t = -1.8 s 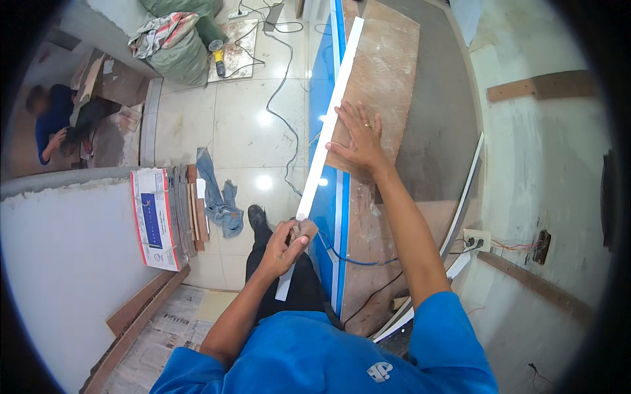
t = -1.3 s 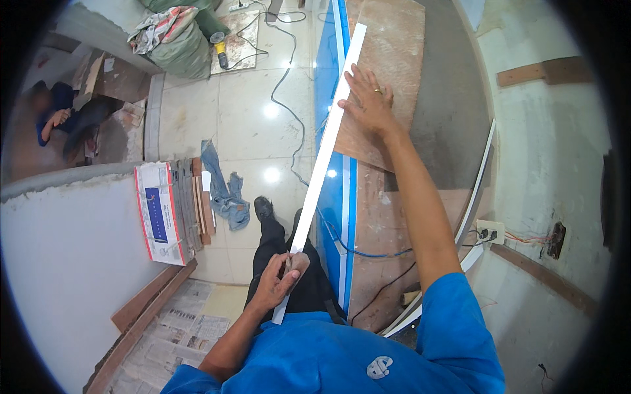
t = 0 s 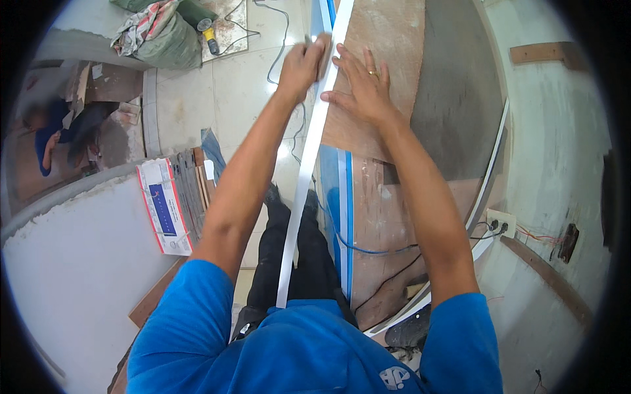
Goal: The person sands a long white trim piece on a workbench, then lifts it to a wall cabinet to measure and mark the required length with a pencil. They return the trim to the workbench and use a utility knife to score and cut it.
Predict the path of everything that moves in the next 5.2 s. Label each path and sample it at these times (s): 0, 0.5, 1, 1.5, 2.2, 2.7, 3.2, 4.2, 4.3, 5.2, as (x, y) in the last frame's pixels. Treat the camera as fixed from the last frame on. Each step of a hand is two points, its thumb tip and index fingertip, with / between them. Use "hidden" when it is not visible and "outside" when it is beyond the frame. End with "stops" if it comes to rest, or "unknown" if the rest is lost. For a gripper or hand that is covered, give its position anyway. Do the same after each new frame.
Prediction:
long white trim strip: (312, 146) (315, 149) (315, 141) (312, 137) (309, 144) (309, 140) (302, 129) (312, 114) (313, 112) (297, 152)
brown sanding block: (322, 54) (279, 142) (324, 50) (314, 88) (291, 118) (303, 107) (337, 13) (324, 35) (298, 115) (297, 186)
left hand: (321, 41)/(316, 60) (268, 130)/(280, 134) (319, 37)/(320, 48) (312, 77)/(312, 87) (285, 108)/(293, 111) (296, 93)/(305, 100) outside/(335, 14) (325, 28)/(321, 45) (300, 105)/(294, 120) (304, 197)/(285, 175)
right hand: (324, 99)/(337, 61) (333, 96)/(339, 63) (334, 80)/(349, 34) (336, 79)/(354, 36) (334, 80)/(347, 32) (337, 68)/(347, 29) (332, 67)/(346, 25) unknown

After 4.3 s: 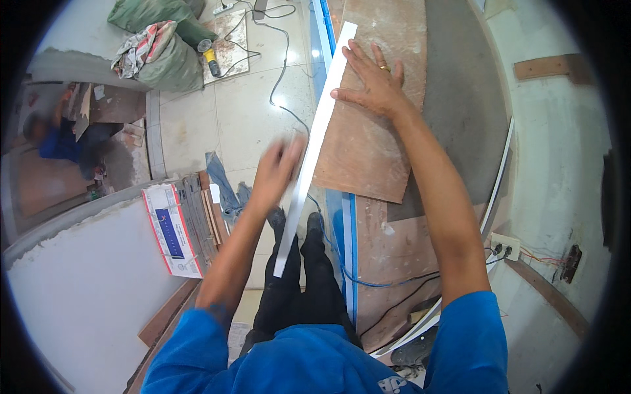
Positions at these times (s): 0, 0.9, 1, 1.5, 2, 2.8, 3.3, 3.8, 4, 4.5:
long white trim strip: (313, 149) (299, 195) (303, 190) (314, 185) (317, 161) (311, 173) (313, 169) (314, 164) (312, 172) (312, 177)
brown sanding block: (297, 154) (300, 229) (302, 233) (293, 204) (322, 90) (317, 90) (322, 72) (316, 106) (315, 109) (313, 132)
left hand: (298, 145)/(294, 157) (307, 240)/(288, 218) (311, 245)/(291, 221) (288, 199)/(285, 191) (323, 84)/(315, 92) (315, 80)/(310, 97) (319, 60)/(319, 72) (313, 96)/(313, 103) (314, 96)/(310, 110) (308, 120)/(309, 127)
right hand: (334, 98)/(346, 50) (329, 121)/(338, 70) (333, 120)/(342, 71) (328, 135)/(339, 86) (329, 137)/(340, 88) (324, 134)/(334, 86) unknown

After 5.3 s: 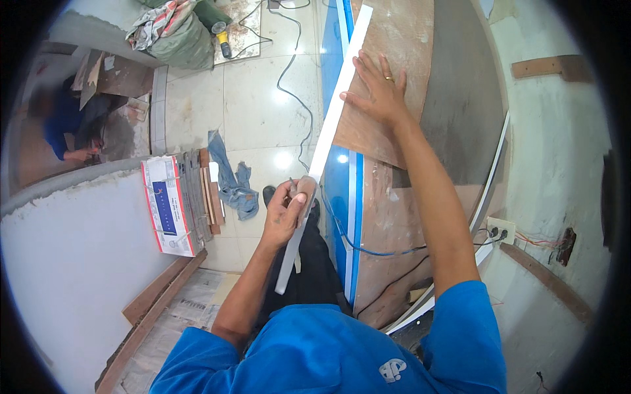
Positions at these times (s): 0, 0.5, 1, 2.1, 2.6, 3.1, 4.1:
long white trim strip: (323, 148) (320, 146) (321, 141) (324, 132) (321, 151) (321, 150) (327, 134)
brown sanding block: (306, 193) (310, 170) (338, 71) (294, 203) (303, 213) (293, 203) (299, 150)
left hand: (303, 194)/(302, 184) (312, 172)/(307, 168) (338, 62)/(330, 74) (286, 196)/(291, 187) (303, 219)/(304, 206) (290, 202)/(290, 192) (297, 137)/(300, 142)

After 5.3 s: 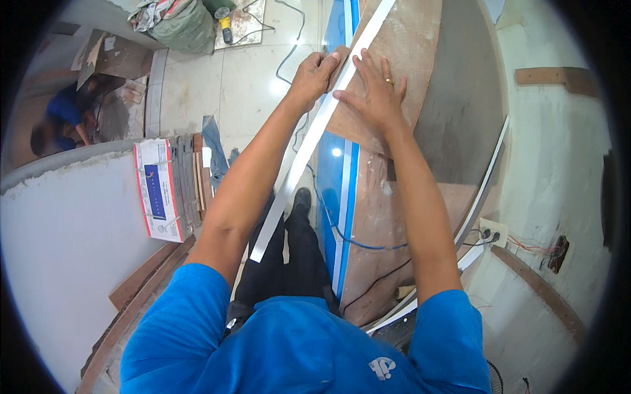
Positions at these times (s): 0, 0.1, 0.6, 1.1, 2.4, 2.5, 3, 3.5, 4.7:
long white trim strip: (318, 125) (317, 127) (320, 123) (337, 89) (327, 98) (329, 98) (359, 57) (365, 69) (361, 97)
brown sanding block: (338, 64) (326, 92) (282, 199) (307, 153) (293, 136) (303, 129) (332, 122) (343, 121) (334, 141)
left hand: (334, 54)/(333, 67) (324, 81)/(316, 92) (277, 203)/(280, 192) (306, 155)/(295, 144) (282, 122)/(296, 125) (301, 126)/(302, 125) (334, 121)/(325, 116) (347, 122)/(333, 117) (332, 129)/(329, 130)
right hand: (335, 98)/(357, 59) (335, 96)/(357, 59) (344, 90)/(359, 59) (337, 98)/(354, 68) (335, 99)/(354, 63) (337, 96)/(357, 62) (393, 103)/(415, 89) (404, 109)/(423, 97) (359, 105)/(377, 74)

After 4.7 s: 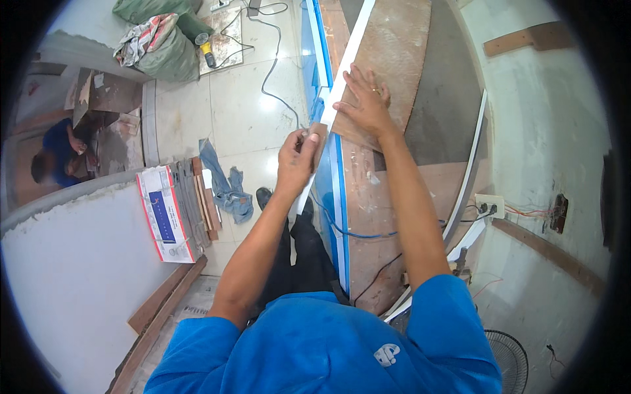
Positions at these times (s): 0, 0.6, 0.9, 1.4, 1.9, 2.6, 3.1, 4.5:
long white trim strip: (334, 98) (329, 114) (329, 112) (338, 81) (347, 77) (334, 89) stops
brown sanding block: (317, 143) (311, 133) (313, 126) (317, 149) (309, 115) (337, 50) (339, 39) (336, 58)
left hand: (312, 133)/(311, 134) (308, 123)/(307, 138) (313, 117)/(306, 131) (315, 147)/(312, 145) (296, 99)/(306, 98) (338, 46)/(325, 34) (343, 37)/(338, 31) (340, 54)/(335, 49)
right hand: (334, 107)/(347, 74) (333, 106)/(346, 74) (334, 108)/(346, 75) (336, 110)/(348, 76) (343, 101)/(354, 74) (341, 81)/(356, 49) (336, 79)/(349, 48) (341, 79)/(353, 49)

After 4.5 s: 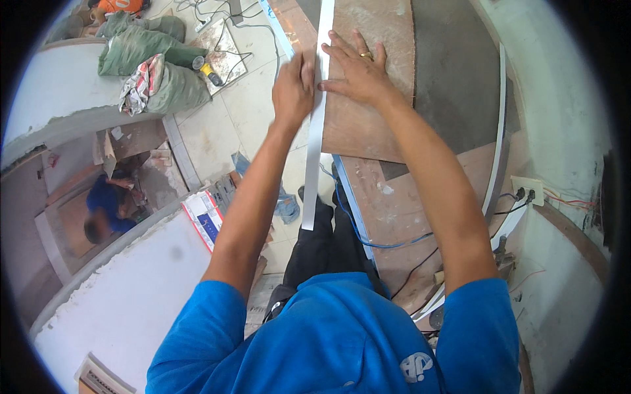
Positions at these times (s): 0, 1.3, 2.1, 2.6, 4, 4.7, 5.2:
long white trim strip: (318, 101) (317, 99) (315, 93) (315, 95) (318, 90) (317, 97) (323, 74)
brown sanding block: (309, 67) (307, 44) (308, 37) (306, 33) (308, 46) (307, 59) (309, 45)
left hand: (310, 62)/(305, 55) (308, 39)/(306, 36) (307, 33)/(302, 28) (306, 32)/(303, 31) (308, 42)/(305, 39) (307, 58)/(302, 49) (309, 38)/(308, 38)
right hand: (324, 85)/(326, 47) (320, 86)/(323, 47) (320, 83)/(326, 46) (318, 82)/(325, 43) (320, 87)/(331, 52) (317, 91)/(328, 52) (321, 71)/(331, 38)

